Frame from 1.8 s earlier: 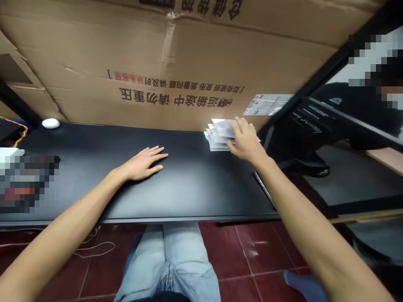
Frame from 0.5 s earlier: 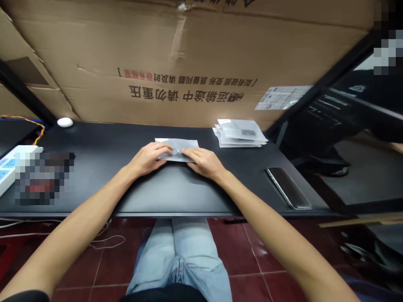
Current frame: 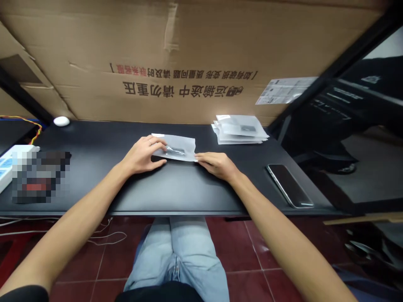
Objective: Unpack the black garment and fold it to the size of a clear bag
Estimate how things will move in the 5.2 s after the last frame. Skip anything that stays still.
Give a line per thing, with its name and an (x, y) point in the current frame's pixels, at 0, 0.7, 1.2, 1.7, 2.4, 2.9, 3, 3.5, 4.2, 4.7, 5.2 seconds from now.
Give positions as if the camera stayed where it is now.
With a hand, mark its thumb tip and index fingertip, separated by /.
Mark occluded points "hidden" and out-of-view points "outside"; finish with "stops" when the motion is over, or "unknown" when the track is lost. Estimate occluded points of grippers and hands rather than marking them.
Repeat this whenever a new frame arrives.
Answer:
black garment: hidden hidden hidden hidden hidden hidden hidden hidden (173, 155) (174, 155) (188, 174)
left hand: (164, 159)/(166, 152) (191, 162)/(185, 166) (185, 159)/(182, 162) (177, 160)/(176, 161) (159, 153)/(157, 156) (150, 155)/(148, 154) (156, 159)/(150, 155) (165, 155)/(164, 156) (169, 148)/(167, 148) (168, 147)/(167, 147) (163, 154)/(164, 153)
right hand: (199, 161)/(195, 161) (195, 164)/(192, 167) (196, 162)/(193, 165) (198, 161)/(197, 163) (203, 158)/(202, 161) (202, 158)/(202, 161) (202, 158)/(201, 161) (201, 159)/(200, 161) (175, 160)/(171, 148) (183, 156)/(176, 150) (206, 174)/(189, 169)

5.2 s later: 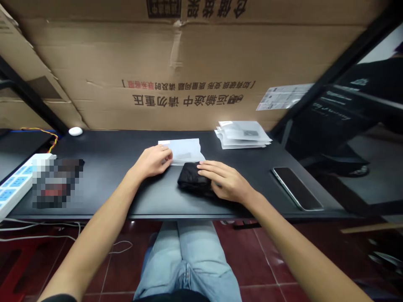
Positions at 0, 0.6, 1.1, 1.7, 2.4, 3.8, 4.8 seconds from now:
frosted clear plastic bag: (181, 151) (170, 148) (140, 141) (135, 140) stops
black garment: (195, 178) (216, 179) (214, 179) (208, 178) (194, 177) (179, 176) (176, 189)
left hand: (170, 159)/(170, 159) (182, 165)/(183, 153) (143, 156)/(149, 146) (175, 162)/(175, 152) (175, 181)/(173, 161) (148, 167)/(150, 157) (137, 213)/(135, 211)
right hand: (212, 178)/(195, 173) (229, 183)/(219, 179) (223, 188)/(213, 178) (226, 181)/(219, 167) (216, 188)/(210, 185) (209, 169)/(209, 158) (224, 217)/(223, 214)

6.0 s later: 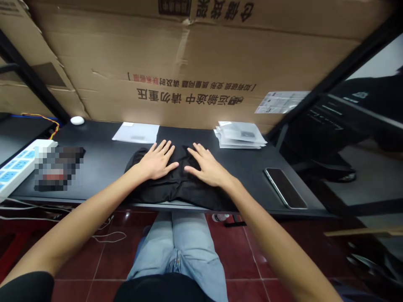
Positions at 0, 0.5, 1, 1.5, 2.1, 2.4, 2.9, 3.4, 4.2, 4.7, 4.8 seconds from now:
frosted clear plastic bag: (241, 132) (241, 132) (238, 131) (186, 152) (183, 164) stops
black garment: (179, 177) (179, 177) (183, 188) stops
left hand: (177, 163)/(175, 147) (172, 158)/(174, 148) (162, 176)/(166, 168) (162, 177)/(160, 162) (157, 162)/(156, 156) (194, 174)/(195, 170) (208, 176)/(203, 179) (199, 177)/(194, 179) (184, 176)/(179, 178) (164, 175)/(162, 178) (160, 175)/(158, 178)
right hand: (186, 167)/(188, 149) (204, 159)/(203, 144) (243, 140)/(245, 133) (196, 159)/(193, 154) (207, 179)/(201, 171) (211, 178)/(205, 177) (212, 180)/(205, 181) (211, 178)/(208, 182) stops

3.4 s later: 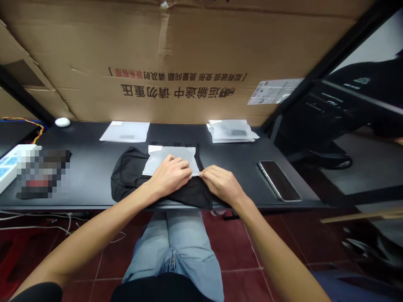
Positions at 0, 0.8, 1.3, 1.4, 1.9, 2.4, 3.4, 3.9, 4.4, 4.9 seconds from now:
frosted clear plastic bag: (171, 160) (173, 162) (172, 161) (172, 161) (172, 162) (174, 161) (175, 157) (137, 120) (125, 130) (124, 132)
black garment: hidden hidden hidden hidden hidden hidden (175, 167) (180, 162) (194, 163) (192, 164)
left hand: (190, 174)/(186, 176) (174, 174)/(170, 177) (154, 174)/(152, 178) (150, 175)/(148, 178) (152, 179)/(151, 175) (160, 170)/(159, 172) (162, 162)/(153, 170) (116, 121)/(114, 121) (104, 125)/(100, 127) (183, 166)/(181, 156)
right hand: (202, 175)/(200, 178) (203, 174)/(201, 177) (204, 174)/(202, 177) (203, 174)/(202, 177) (204, 174)/(203, 176) (205, 173)/(201, 172) (184, 165)/(177, 163) (201, 172)/(188, 169) (210, 165)/(200, 165) (212, 166)/(204, 167)

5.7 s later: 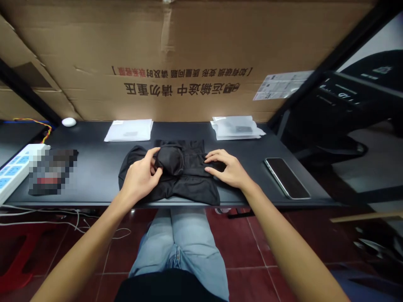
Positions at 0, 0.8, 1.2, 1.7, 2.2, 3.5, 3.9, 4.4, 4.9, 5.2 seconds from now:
black garment: (185, 161) (178, 160) (173, 160) (173, 161) (171, 174) (175, 174) (176, 172) (175, 172) stops
left hand: (159, 168)/(161, 150) (153, 157)/(152, 153) (134, 160)/(128, 148) (140, 153)/(140, 152) (123, 185)/(125, 184) (157, 153)/(160, 151) (167, 155)/(173, 137) (165, 165)/(163, 143) (150, 184)/(138, 150) (148, 178)/(140, 148)
right hand: (205, 168)/(206, 164) (205, 168)/(205, 164) (205, 168)/(205, 162) (204, 160)/(206, 155) (212, 199)/(220, 199) (209, 146)/(205, 146) (195, 142)/(194, 131) (185, 168)/(186, 146) (198, 199)/(194, 159) (192, 196)/(186, 163)

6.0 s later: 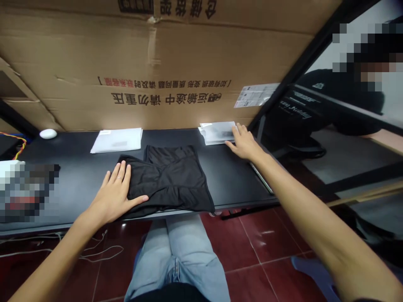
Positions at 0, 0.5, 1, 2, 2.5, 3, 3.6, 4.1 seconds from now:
frosted clear plastic bag: (219, 132) (218, 130) (166, 170) (166, 171) (166, 171) (168, 170) stops
left hand: (145, 194)/(131, 164) (142, 191)/(131, 163) (158, 173)/(156, 164) (194, 179)/(196, 180) (187, 181)/(187, 184) (169, 182)/(164, 187) (145, 181)/(140, 189) (156, 187)/(154, 181)
right hand: (226, 140)/(232, 126) (231, 133)/(232, 128) (184, 177)/(175, 171) (201, 179)/(196, 183) (198, 180)/(194, 185) (199, 179)/(195, 183) (201, 177)/(198, 183) (201, 175)/(199, 180)

